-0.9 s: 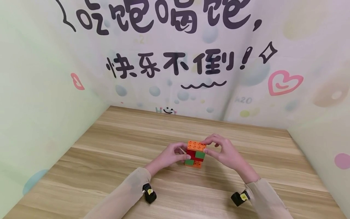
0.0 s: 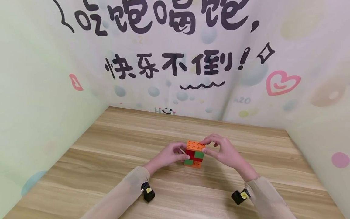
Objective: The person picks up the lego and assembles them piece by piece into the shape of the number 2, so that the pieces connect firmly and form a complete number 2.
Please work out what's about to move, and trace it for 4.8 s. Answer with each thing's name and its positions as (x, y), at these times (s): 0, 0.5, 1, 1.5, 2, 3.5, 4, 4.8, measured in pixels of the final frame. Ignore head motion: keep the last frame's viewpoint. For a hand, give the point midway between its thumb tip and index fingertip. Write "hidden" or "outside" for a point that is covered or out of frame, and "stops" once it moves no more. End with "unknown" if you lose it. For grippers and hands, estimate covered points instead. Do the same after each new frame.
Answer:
orange, green and red lego number 2: (194, 155) (195, 153) (194, 151) (195, 149) stops
right hand: (200, 148) (200, 142) (201, 139) (202, 139) (201, 141) (200, 139) (201, 140) (201, 142)

